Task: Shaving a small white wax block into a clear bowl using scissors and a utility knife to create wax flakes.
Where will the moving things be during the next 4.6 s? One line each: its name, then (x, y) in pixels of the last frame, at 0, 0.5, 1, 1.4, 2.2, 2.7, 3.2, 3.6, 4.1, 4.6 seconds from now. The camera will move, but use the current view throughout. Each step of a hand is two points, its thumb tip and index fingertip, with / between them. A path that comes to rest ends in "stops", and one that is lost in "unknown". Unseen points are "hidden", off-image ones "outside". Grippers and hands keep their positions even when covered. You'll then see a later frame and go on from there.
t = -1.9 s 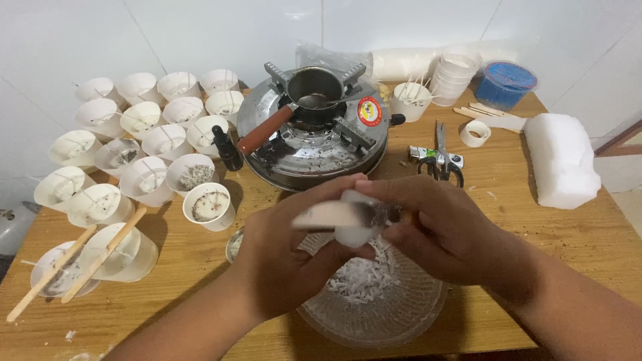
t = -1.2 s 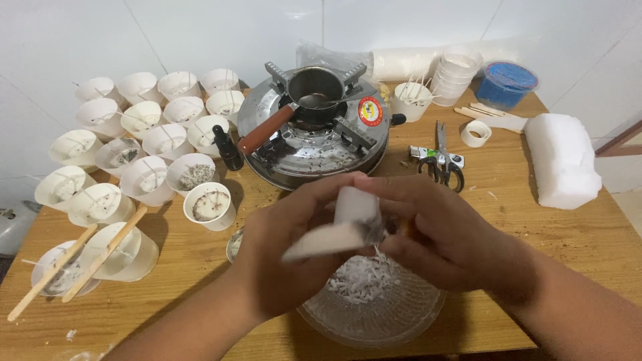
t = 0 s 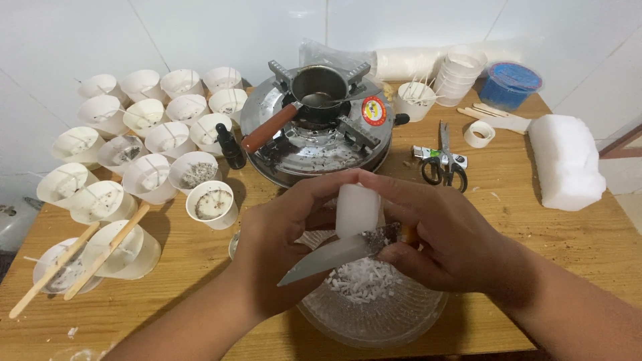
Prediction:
small white wax block: (358, 211) (359, 213) (360, 211) (360, 212) (364, 222) (361, 213) (365, 225) (361, 215) (365, 222) (366, 227)
left hand: (353, 239)/(351, 179) (375, 261)/(354, 184) (362, 244)/(350, 179) (369, 252)/(354, 182) (377, 255)/(371, 189) (366, 244)/(360, 179) (367, 253)/(371, 191) (369, 253)/(362, 182) (374, 258)/(371, 188) (371, 250)/(375, 189)
right hand: (384, 252)/(361, 174) (384, 249)/(357, 182) (386, 250)/(362, 177) (382, 245)/(360, 179) (398, 237)/(376, 188) (389, 247)/(369, 181) (397, 237)/(371, 192) (392, 247)/(374, 188) (394, 245)/(364, 189) (406, 243)/(373, 195)

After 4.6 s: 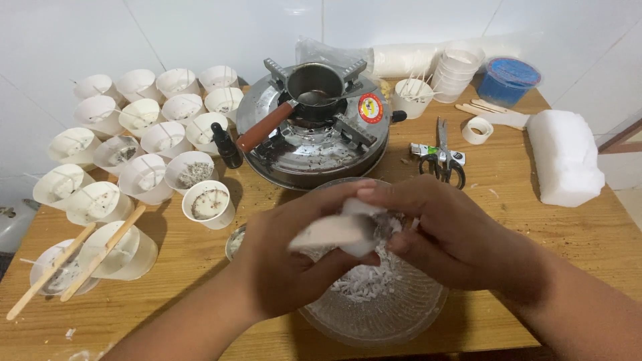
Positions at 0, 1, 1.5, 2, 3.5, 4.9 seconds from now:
small white wax block: (360, 226) (360, 225) (339, 189) (332, 183) (332, 186) (324, 174)
yellow-handled utility knife: (388, 226) (385, 226) (376, 222) (377, 234) (388, 208) (461, 221)
left hand: (365, 249)/(369, 187) (366, 253)/(365, 185) (344, 216)/(335, 156) (349, 211)/(326, 153) (361, 217)/(326, 163) (327, 191)/(317, 138)
right hand: (400, 241)/(368, 193) (393, 238)/(368, 191) (364, 265)/(361, 166) (372, 246)/(361, 183) (428, 222)/(380, 135) (439, 161)/(458, 150)

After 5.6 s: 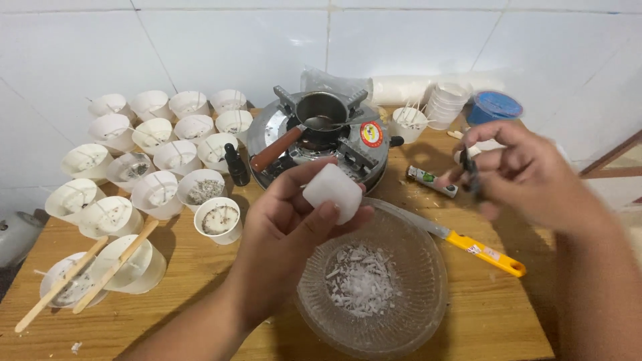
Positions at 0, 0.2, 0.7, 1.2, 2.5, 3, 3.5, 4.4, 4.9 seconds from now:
small white wax block: (333, 194) (340, 203) (341, 205) (345, 211) (352, 218) (353, 217) (351, 215) stops
black-handled scissors: (469, 172) (433, 217) (391, 222) (395, 223) (396, 238) (397, 236) (397, 234) (397, 231) (392, 228)
left hand: (332, 207)/(331, 168) (344, 227)/(334, 179) (352, 236)/(336, 170) (356, 244)/(344, 183) (364, 255)/(353, 190) (364, 254)/(352, 188) (363, 249)/(350, 186) (362, 243)/(353, 185) (367, 242)/(357, 193)
right hand: (472, 180)/(463, 152) (418, 214)/(413, 192) (394, 260)/(384, 202) (406, 238)/(386, 204) (399, 272)/(389, 220) (398, 262)/(390, 217) (400, 262)/(387, 212) (401, 259)/(389, 211) (400, 248)/(387, 209)

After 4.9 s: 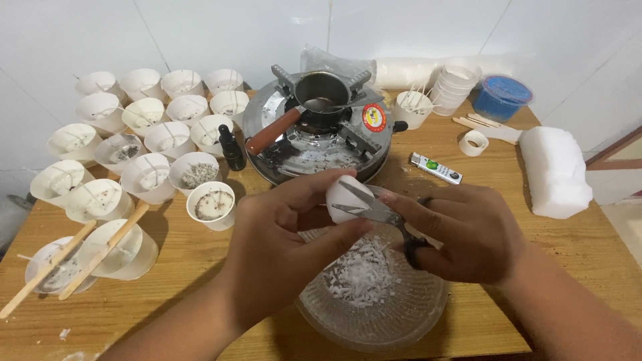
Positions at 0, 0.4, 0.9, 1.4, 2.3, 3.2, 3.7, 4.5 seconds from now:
left hand: (368, 231)/(357, 178) (365, 231)/(354, 175) (356, 227)/(345, 165) (356, 231)/(343, 161) (362, 239)/(354, 175) (359, 240)/(344, 172) stops
right hand: (401, 238)/(389, 196) (415, 229)/(388, 196) (410, 244)/(395, 187) (400, 251)/(392, 194) (401, 264)/(390, 202) (411, 232)/(389, 196) (398, 264)/(388, 203) (404, 249)/(389, 201)

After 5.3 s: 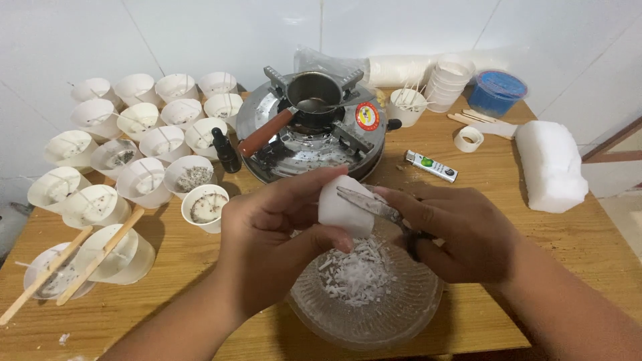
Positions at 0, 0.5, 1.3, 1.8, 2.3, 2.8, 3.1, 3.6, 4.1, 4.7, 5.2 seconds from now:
left hand: (352, 243)/(342, 176) (350, 240)/(337, 174) (353, 242)/(339, 178) (350, 238)/(342, 177) (352, 233)/(347, 174) (347, 234)/(344, 178) (346, 231)/(345, 178) (346, 228)/(344, 176) stops
right hand: (421, 231)/(380, 193) (394, 248)/(377, 195) (395, 242)/(378, 196) (392, 259)/(378, 201) (396, 250)/(379, 195) (391, 253)/(377, 201) (397, 249)/(380, 194) (392, 245)/(375, 195) (392, 252)/(379, 197) (389, 242)/(369, 191) (390, 241)/(368, 189)

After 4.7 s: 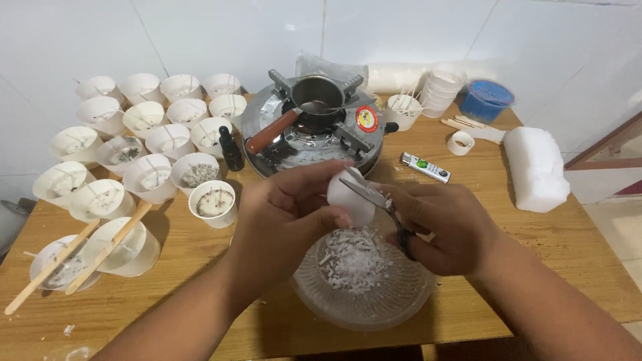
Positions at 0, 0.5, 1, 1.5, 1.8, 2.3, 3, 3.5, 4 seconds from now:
small white wax block: (351, 198) (352, 196) (346, 186) stops
black-handled scissors: (387, 206) (389, 204) (398, 195) (390, 202) (391, 204) (387, 207) (392, 201) (392, 206) (386, 215)
left hand: (350, 218)/(349, 168) (351, 217)/(347, 167) (343, 207)/(340, 159) (345, 205)/(344, 151) (344, 205)/(346, 159) (341, 199)/(343, 159) stops
right hand: (389, 235)/(372, 187) (391, 234)/(371, 185) (403, 230)/(383, 173) (390, 233)/(385, 176) (394, 231)/(386, 179) (400, 242)/(381, 186) (401, 227)/(382, 184) (399, 228)/(376, 186) (393, 254)/(373, 190)

